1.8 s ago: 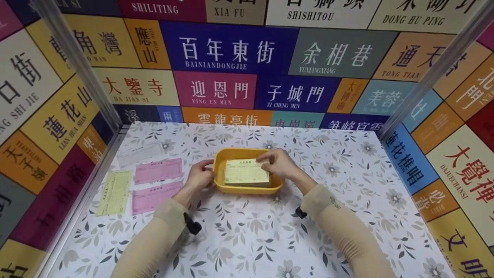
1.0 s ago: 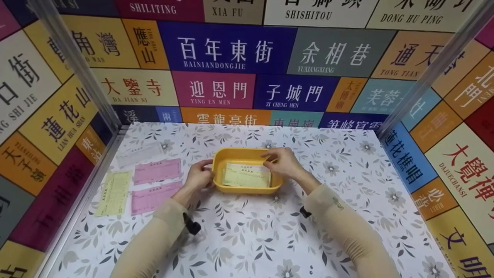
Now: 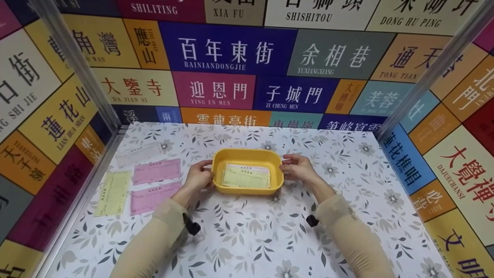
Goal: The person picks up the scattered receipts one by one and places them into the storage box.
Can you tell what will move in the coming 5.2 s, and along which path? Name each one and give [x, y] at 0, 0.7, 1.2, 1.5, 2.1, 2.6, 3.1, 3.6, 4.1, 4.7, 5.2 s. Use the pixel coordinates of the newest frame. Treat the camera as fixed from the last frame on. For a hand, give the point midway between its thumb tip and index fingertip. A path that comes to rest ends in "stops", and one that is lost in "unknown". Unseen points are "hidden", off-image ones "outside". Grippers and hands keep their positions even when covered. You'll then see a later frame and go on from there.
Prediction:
left hand: [219, 165] [219, 165] [218, 166] [211, 163] [176, 160] [148, 160] [128, 156] [122, 153] [125, 155] [122, 156] [120, 147]

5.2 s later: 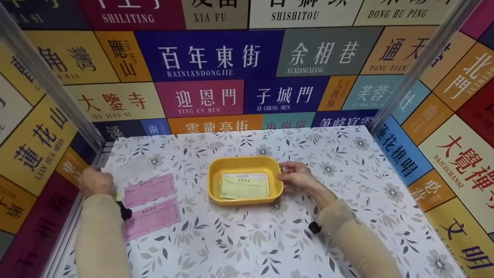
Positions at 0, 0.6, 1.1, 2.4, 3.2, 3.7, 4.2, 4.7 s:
white receipt: [130, 170] [127, 166] [135, 170] [160, 153] [214, 158] [240, 180] [247, 184] [244, 185]
left hand: [107, 168] [111, 167] [119, 166] [145, 156] [198, 157] [226, 171] [233, 174] [228, 171]

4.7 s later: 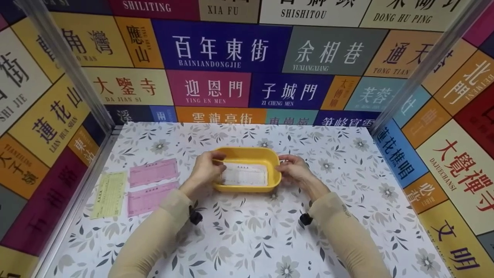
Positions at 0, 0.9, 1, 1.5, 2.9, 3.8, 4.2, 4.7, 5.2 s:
left hand: [230, 159] [208, 154] [204, 155] [185, 157] [139, 164] stops

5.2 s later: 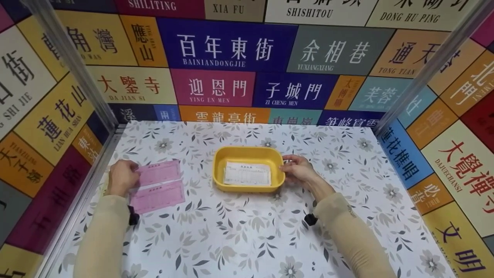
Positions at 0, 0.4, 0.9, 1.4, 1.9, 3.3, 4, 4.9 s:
pink receipt: [157, 172] [158, 173] [158, 168] [161, 167] [162, 165] [203, 141] [246, 167] [253, 174]
left hand: [143, 166] [143, 166] [143, 158] [144, 154] [148, 155] [190, 135] [237, 156] [241, 163]

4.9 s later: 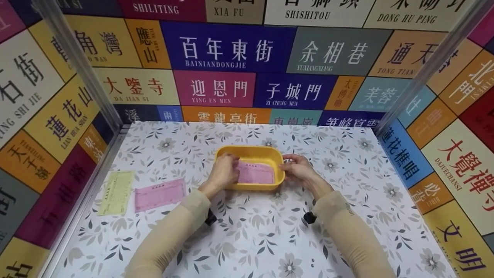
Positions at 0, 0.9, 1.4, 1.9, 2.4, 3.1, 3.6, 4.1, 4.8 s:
left hand: [242, 161] [226, 157] [208, 160] [183, 161] [164, 166] [145, 181] [147, 188] stops

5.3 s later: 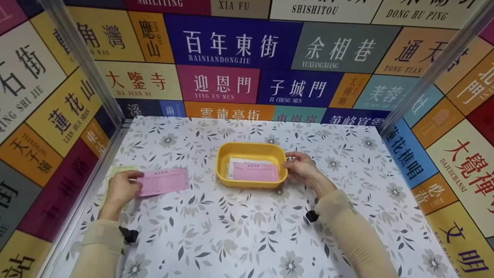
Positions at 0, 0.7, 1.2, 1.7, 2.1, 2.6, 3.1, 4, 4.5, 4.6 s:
pink receipt: [163, 181] [168, 169] [180, 160] [198, 155] [218, 156] [240, 162] [253, 167] stops
left hand: [147, 175] [152, 163] [163, 155] [182, 151] [202, 149] [227, 152] [239, 157] [236, 151] [215, 148] [210, 148]

